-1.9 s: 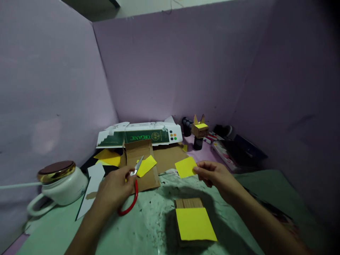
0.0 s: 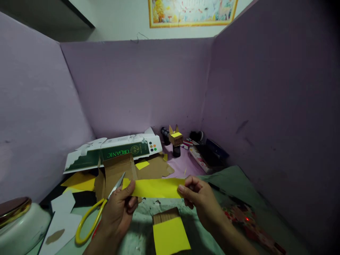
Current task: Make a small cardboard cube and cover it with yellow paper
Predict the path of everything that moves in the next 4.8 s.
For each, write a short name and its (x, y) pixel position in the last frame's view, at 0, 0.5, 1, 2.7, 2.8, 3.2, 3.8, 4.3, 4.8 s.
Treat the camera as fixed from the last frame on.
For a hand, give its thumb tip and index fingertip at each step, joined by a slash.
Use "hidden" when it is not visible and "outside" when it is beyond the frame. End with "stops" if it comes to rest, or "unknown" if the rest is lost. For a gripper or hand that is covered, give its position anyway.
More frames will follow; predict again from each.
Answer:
scissors with red and yellow handles: (104, 205) (104, 205) (104, 205) hidden (100, 187) (142, 181) (143, 182) (142, 184) (112, 180)
yellow paper strip: (155, 188) (152, 184) (144, 157) (156, 160) (158, 155) (152, 153) (135, 167) stops
left hand: (142, 179)/(131, 192) (115, 178)/(120, 179) (147, 173)/(154, 168) unknown
right hand: (177, 186)/(184, 190) (178, 184)/(186, 186) (155, 178)/(156, 176) (163, 153)/(167, 155) (163, 153)/(167, 155) (160, 155)/(163, 158) (147, 168)/(152, 172) (147, 169)/(152, 172) (158, 157)/(162, 160)

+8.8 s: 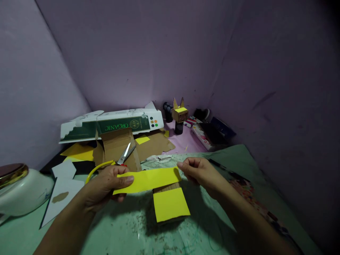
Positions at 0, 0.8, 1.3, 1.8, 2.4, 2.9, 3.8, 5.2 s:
yellow paper strip: (148, 180) (150, 183) (148, 185) (147, 186) (151, 188) (156, 188) (161, 185) (162, 185)
left hand: (136, 180)/(129, 183) (137, 181)/(130, 187) (136, 184)/(129, 190) (136, 185)/(126, 191) (145, 177)/(139, 162) (155, 194)/(154, 177) (161, 188)/(153, 186) (160, 185)/(153, 187)
right hand: (174, 163)/(187, 172) (177, 175)/(186, 180) (174, 178)/(185, 182) (174, 179)/(184, 183) (173, 181)/(182, 183) stops

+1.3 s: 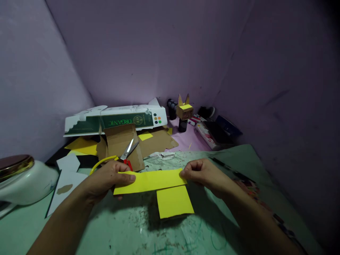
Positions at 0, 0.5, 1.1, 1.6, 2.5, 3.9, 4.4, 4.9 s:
yellow paper strip: (151, 181) (150, 182) (154, 184) (159, 184) (165, 182) stops
left hand: (139, 179)/(132, 185) (139, 180)/(129, 186) (149, 173)/(142, 158) (159, 190)/(157, 173) (165, 184)/(156, 182) (164, 181)/(156, 183) (163, 187)/(154, 186) (162, 188)/(155, 185)

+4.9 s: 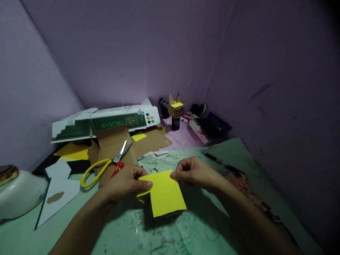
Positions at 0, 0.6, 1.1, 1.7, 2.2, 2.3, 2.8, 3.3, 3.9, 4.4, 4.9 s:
scissors with red and yellow handles: (110, 164) (110, 164) (110, 167) (105, 166) (80, 163) (84, 164) (128, 173) (135, 175) (132, 176) (132, 176) (129, 176)
yellow paper strip: (158, 181) (152, 175) (158, 150) (158, 143) (162, 140) (163, 139) (165, 134) (155, 147) (154, 150) (154, 150) (161, 156)
left hand: (155, 187)/(148, 185) (148, 179)/(142, 178) (112, 174)/(117, 166) (109, 171)/(112, 174) (93, 168)/(94, 162) (102, 168)/(103, 166) (131, 178)/(137, 167) (134, 183)/(143, 167) (133, 182)/(144, 166) (134, 182)/(143, 166) (135, 184)/(145, 169)
right hand: (169, 175)/(180, 178) (154, 177)/(146, 156) (161, 152)/(156, 141) (163, 147)/(159, 135) (166, 143)/(162, 131) (167, 142)/(163, 130) (169, 138)/(164, 125) (157, 149)/(154, 133) stops

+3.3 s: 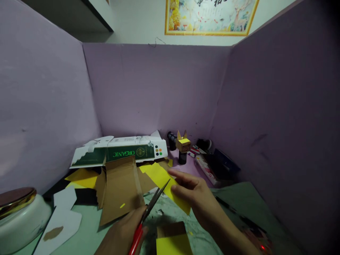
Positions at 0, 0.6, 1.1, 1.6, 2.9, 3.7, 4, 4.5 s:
scissors with red and yellow handles: (144, 216) (143, 217) (143, 217) (142, 217) (111, 213) stops
yellow paper strip: (168, 186) (166, 189) (166, 189) (172, 197) (170, 212) (172, 220) (172, 224) (171, 225)
rectangular yellow paper offcut: hidden hidden hidden (157, 182) (151, 194) stops
left hand: (141, 225)/(151, 206) (142, 225)/(154, 206) (143, 225)/(153, 206) (143, 228)/(155, 209) (164, 211)/(153, 223) (166, 216)/(156, 221) (165, 219)/(156, 223) (166, 220)/(156, 221)
right hand: (170, 190)/(166, 171) (168, 191)/(165, 169) (168, 191)/(165, 170) (167, 190)/(166, 170) (182, 210)/(180, 194) (180, 215)/(182, 202) (178, 217)/(180, 212) (179, 221)/(180, 211)

